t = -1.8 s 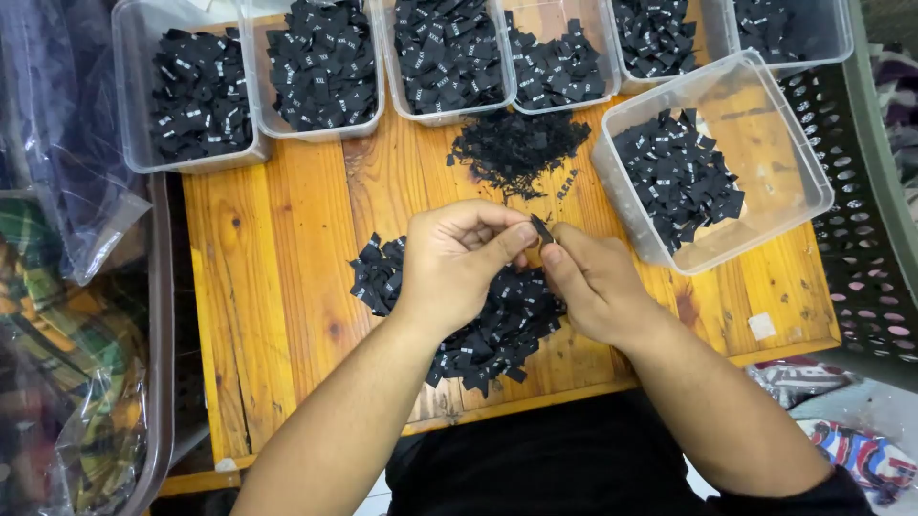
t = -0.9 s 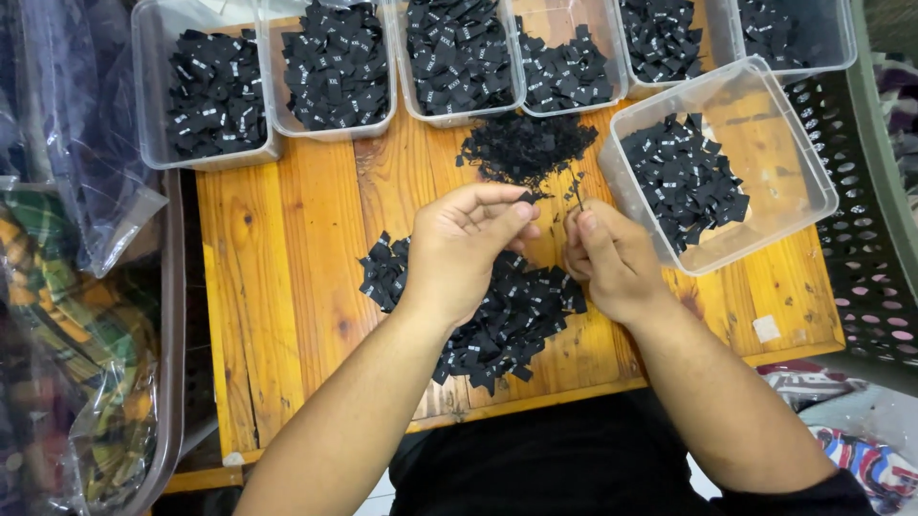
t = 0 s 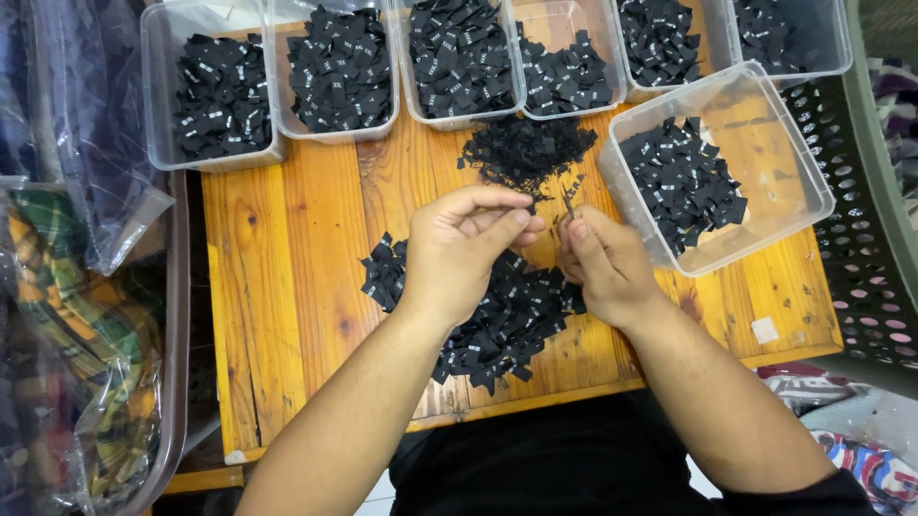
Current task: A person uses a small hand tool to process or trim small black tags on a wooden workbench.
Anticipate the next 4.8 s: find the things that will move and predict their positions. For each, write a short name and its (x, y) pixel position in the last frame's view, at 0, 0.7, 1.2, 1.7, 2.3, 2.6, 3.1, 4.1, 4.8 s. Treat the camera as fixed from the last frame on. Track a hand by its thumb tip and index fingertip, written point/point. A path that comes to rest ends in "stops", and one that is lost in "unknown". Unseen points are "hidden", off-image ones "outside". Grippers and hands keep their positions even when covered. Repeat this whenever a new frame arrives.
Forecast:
small black thread snips: (571, 212) (553, 232) (555, 233) (553, 233) (549, 228) (568, 214) (603, 222) hidden (569, 198)
small black fabric tag: (529, 209) (543, 223) (547, 224) (545, 224) (539, 221) (541, 216) (547, 219) hidden hidden
left hand: (528, 214)/(527, 199) (537, 223)/(533, 209) (538, 223)/(524, 191) (538, 225)/(524, 195) (534, 222)/(518, 197) (534, 222)/(521, 196) (530, 229)/(536, 199) (697, 176)/(688, 184) (450, 237)/(465, 218)
right hand: (578, 222)/(561, 256) (560, 240)/(557, 275) (562, 240)/(560, 278) (561, 240)/(560, 280) (553, 233)/(566, 277) (579, 217)/(568, 264) (570, 220)/(566, 212) (603, 200)/(580, 181) (578, 211)/(566, 192)

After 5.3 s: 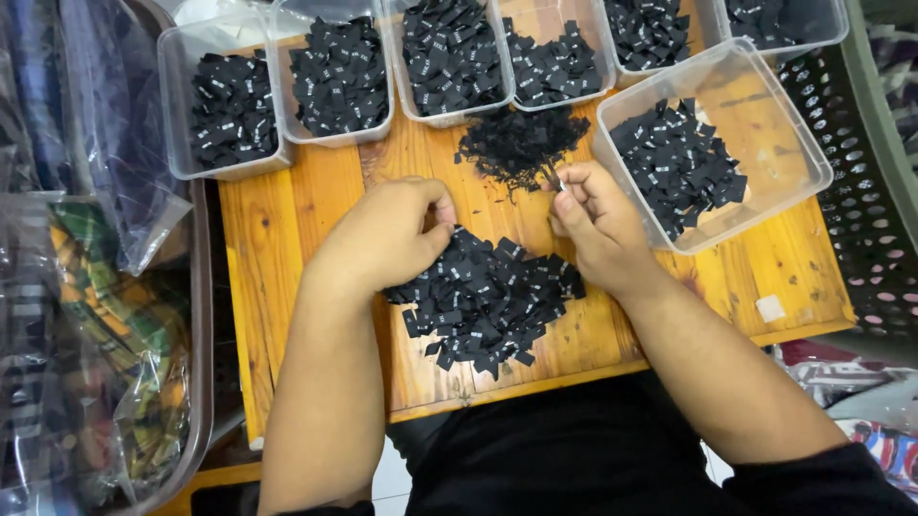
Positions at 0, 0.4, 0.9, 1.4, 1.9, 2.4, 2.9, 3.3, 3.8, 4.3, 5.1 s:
small black thread snips: (555, 182) (557, 214) (593, 190) (585, 180) (558, 203) (544, 206) (542, 205) (542, 202) (538, 198) (563, 184) (569, 209)
small black fabric tag: hidden (520, 210) (540, 203) (536, 191) (534, 188) (533, 192) (533, 193) (531, 191) (527, 189) (517, 191) (543, 199)
left hand: (446, 230)/(443, 228) (490, 209)/(501, 201) (510, 192)/(531, 187) (521, 200)/(532, 185) (526, 192)/(529, 182) (527, 192)/(532, 185) (527, 195)/(529, 187) (525, 193)/(530, 188) (523, 192)/(528, 189) (527, 195)/(530, 181) (527, 205)/(527, 160)
right hand: (563, 191)/(545, 183) (536, 216)/(525, 209) (556, 204)/(552, 203) (572, 188)/(550, 188) (572, 203)/(550, 239) (552, 213)/(546, 250) (550, 212)/(547, 252) (549, 210)/(549, 252) (548, 204)/(550, 249) (570, 192)/(553, 225) (541, 210)/(541, 208)

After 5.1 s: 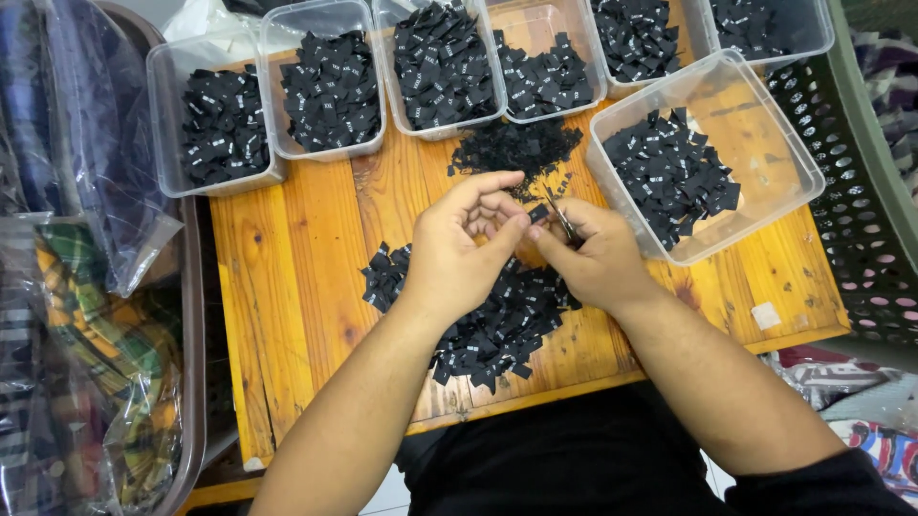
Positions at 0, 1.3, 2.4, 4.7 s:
small black thread snips: (564, 222) (534, 214) (533, 213) hidden
left hand: (521, 220)/(521, 176) (511, 207)/(518, 197) (514, 208)/(521, 203) (601, 200)/(661, 181)
right hand: (536, 224)/(536, 222) (544, 222)/(538, 255) (543, 214)/(545, 257) (555, 219)/(563, 188)

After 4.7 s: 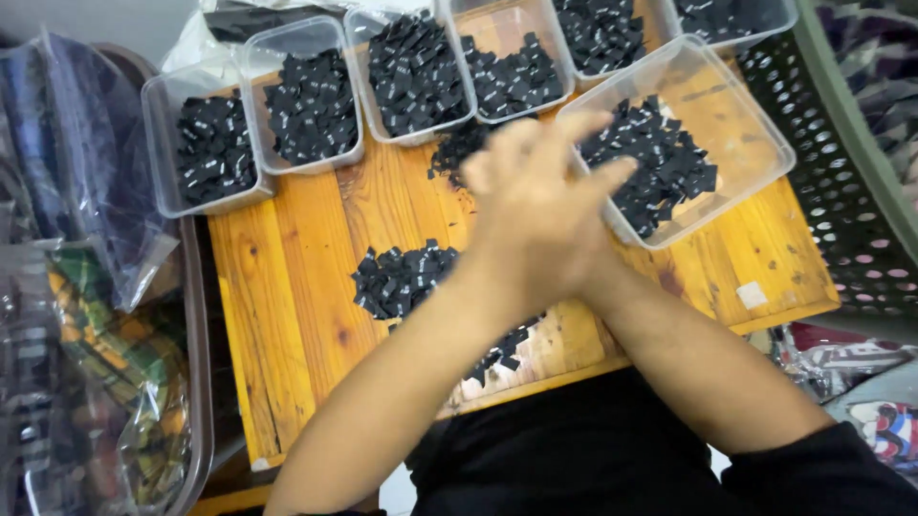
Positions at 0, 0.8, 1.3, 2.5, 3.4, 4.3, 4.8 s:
small black thread snips: hidden (544, 202) (530, 215) (552, 202) (536, 194) (502, 221) (501, 222)
small black fabric tag: hidden hidden (488, 235) (496, 228) (490, 207) (484, 217) (481, 217)
left hand: (562, 189)/(617, 166) (421, 251)/(418, 248) (472, 227)/(475, 233) (488, 227)/(489, 219) (491, 214)/(492, 203) (479, 222)/(483, 219) (476, 222)/(481, 218)
right hand: (527, 211)/(535, 180) (514, 207)/(516, 188) (504, 237)/(496, 232) (507, 219)/(507, 206) (524, 205)/(511, 205) (516, 220)/(516, 250) (513, 223)/(518, 252)

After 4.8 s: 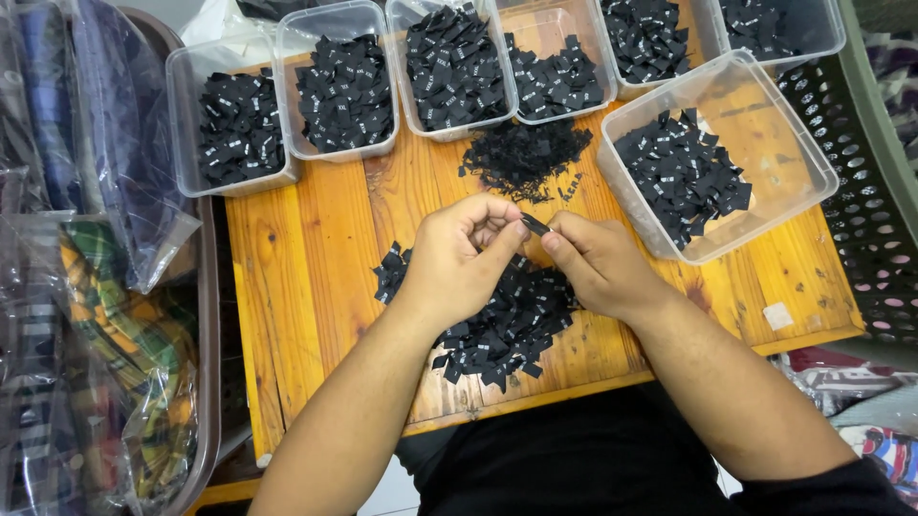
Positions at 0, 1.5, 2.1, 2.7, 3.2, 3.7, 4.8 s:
small black thread snips: (538, 226) (557, 209) (537, 228) (538, 228) (538, 227) (540, 226) (559, 208)
left hand: (518, 225)/(522, 222) (516, 219)/(522, 206) (515, 220)/(516, 212) (517, 224)/(520, 215) (518, 226)/(519, 217) (519, 224)/(519, 217) (513, 214)/(515, 201)
right hand: (552, 229)/(552, 259) (569, 209)/(560, 245) (549, 230)/(552, 264) (551, 229)/(551, 261) (550, 227)/(552, 261) (552, 226)/(550, 260) (570, 214)/(562, 247)

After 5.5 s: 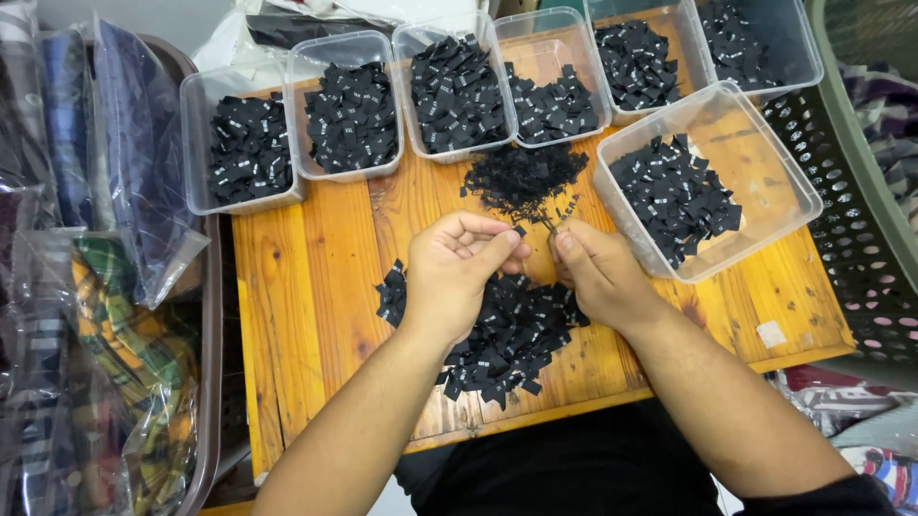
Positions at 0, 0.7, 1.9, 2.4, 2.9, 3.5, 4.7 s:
small black thread snips: (552, 228) (561, 215) (583, 213) (562, 196) (571, 204) (584, 214) (582, 230)
small black fabric tag: (518, 232) (521, 237) (541, 225) (631, 238) hidden hidden hidden
left hand: (517, 235)/(510, 226) (502, 232)/(506, 216) (525, 241)/(525, 219) (612, 234)/(619, 216) (649, 237)/(683, 225) (513, 283)/(528, 267) (479, 208)/(483, 209)
right hand: (563, 232)/(553, 268) (576, 213)/(552, 251) (557, 222)/(554, 226) (565, 218)/(556, 192) (578, 203)/(569, 186) (560, 224)/(552, 210) (560, 230)/(526, 240)

